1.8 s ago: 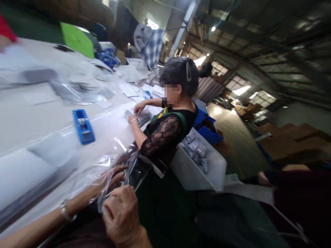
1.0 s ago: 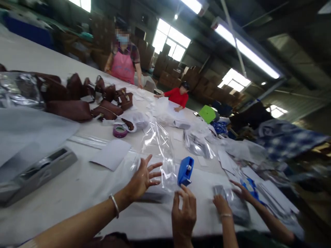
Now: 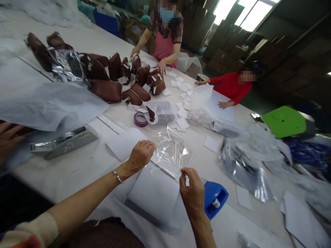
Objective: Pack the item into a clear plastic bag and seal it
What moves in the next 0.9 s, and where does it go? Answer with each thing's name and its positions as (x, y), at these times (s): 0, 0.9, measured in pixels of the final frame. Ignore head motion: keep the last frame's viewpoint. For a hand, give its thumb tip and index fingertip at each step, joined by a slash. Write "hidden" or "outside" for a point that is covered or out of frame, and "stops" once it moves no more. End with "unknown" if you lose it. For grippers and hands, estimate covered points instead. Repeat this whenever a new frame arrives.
clear plastic bag with white-wrapped item: (158, 180) (162, 169)
left hand: (155, 149)/(157, 151) (156, 139)/(153, 138)
right hand: (184, 173)/(180, 172) (188, 163)/(189, 163)

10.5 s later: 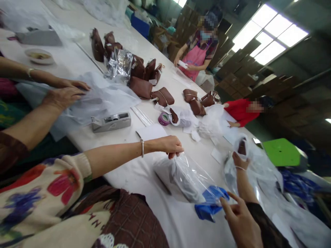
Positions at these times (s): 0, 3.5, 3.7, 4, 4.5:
clear plastic bag with white-wrapped item: (182, 179) (170, 158) (173, 167) (173, 171) (170, 173)
left hand: (180, 153)/(176, 158) (160, 158)/(159, 162) (160, 160)/(159, 162) (154, 169)/(155, 172) (155, 174)/(157, 174)

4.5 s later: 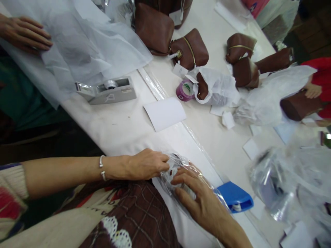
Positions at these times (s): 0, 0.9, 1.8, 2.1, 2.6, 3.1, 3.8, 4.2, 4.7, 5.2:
clear plastic bag with white-wrapped item: (181, 183) (180, 186) (184, 182) (191, 181) (200, 177) (190, 199) (181, 182) (179, 183) (178, 187) (179, 188)
left hand: (160, 171)/(162, 173) (161, 180)/(159, 183) (160, 168)/(162, 171) (174, 156)/(170, 153) (192, 153)/(189, 147) (166, 169)/(169, 177) (158, 169)/(156, 171) (157, 173)/(153, 175) (156, 178)/(152, 180) (154, 178)/(150, 179)
right hand: (179, 187)/(174, 189) (181, 173)/(170, 174) (188, 177)/(178, 164) (217, 217)/(214, 184) (238, 188)/(229, 183) (186, 172)/(177, 169) (183, 172)/(173, 177) (169, 175)/(175, 183) (167, 169)/(165, 173) (163, 172)/(163, 175)

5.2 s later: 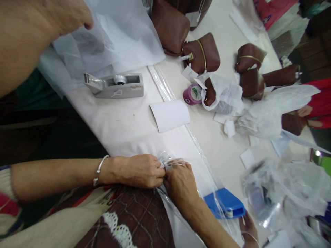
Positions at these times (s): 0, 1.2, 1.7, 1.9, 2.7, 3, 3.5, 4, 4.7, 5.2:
clear plastic bag with white-wrapped item: (181, 193) (190, 201) (186, 200) (185, 202) (186, 201) (187, 206) (187, 205) (184, 204) (185, 206) (192, 208)
beige and white paper tag: hidden (178, 165) (184, 171) (182, 174) (179, 178) (180, 176) (180, 176) (182, 169) (181, 168) (185, 169)
left hand: (157, 180)/(153, 181) (168, 184)/(169, 186) (171, 184)/(176, 188) (168, 188)/(170, 192) (160, 193)/(157, 193) (166, 195)/(173, 192) (171, 188)/(174, 187) (166, 178)/(162, 181) (163, 171)/(164, 174) (171, 201)/(186, 184)
right hand: (166, 174)/(164, 178) (187, 170)/(184, 171) (192, 167)/(194, 157) (192, 167)/(192, 161) (187, 175)/(188, 172) (189, 177)/(190, 173) (187, 175)/(190, 174) (187, 174)/(189, 175) (189, 174)/(190, 166) (192, 171)/(191, 168)

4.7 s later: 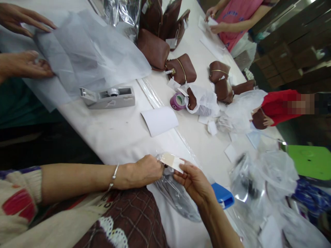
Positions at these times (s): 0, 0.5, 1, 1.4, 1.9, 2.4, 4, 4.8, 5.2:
clear plastic bag with white-wrapped item: (178, 194) (183, 193) (181, 189) (185, 192) (184, 193) (183, 195) (178, 183) (186, 190) (185, 186)
beige and white paper tag: (173, 162) (176, 162) (175, 158) (176, 153) (173, 160) (172, 177) (179, 161) hidden hidden
left hand: (157, 169)/(158, 172) (167, 192)/(178, 174) (162, 176)/(158, 171) (165, 179)/(165, 179) (154, 179)/(150, 182) (174, 177)/(168, 174) (198, 159)/(195, 161) (189, 159)/(191, 160) (192, 152)/(192, 154)
right hand: (179, 165)/(180, 161) (181, 162)/(181, 161) (180, 161)/(178, 160) (179, 160)/(182, 159) (177, 163)/(177, 159) (180, 173)/(184, 172) (184, 157)/(190, 160) (180, 156)/(180, 156) (177, 156)/(175, 151)

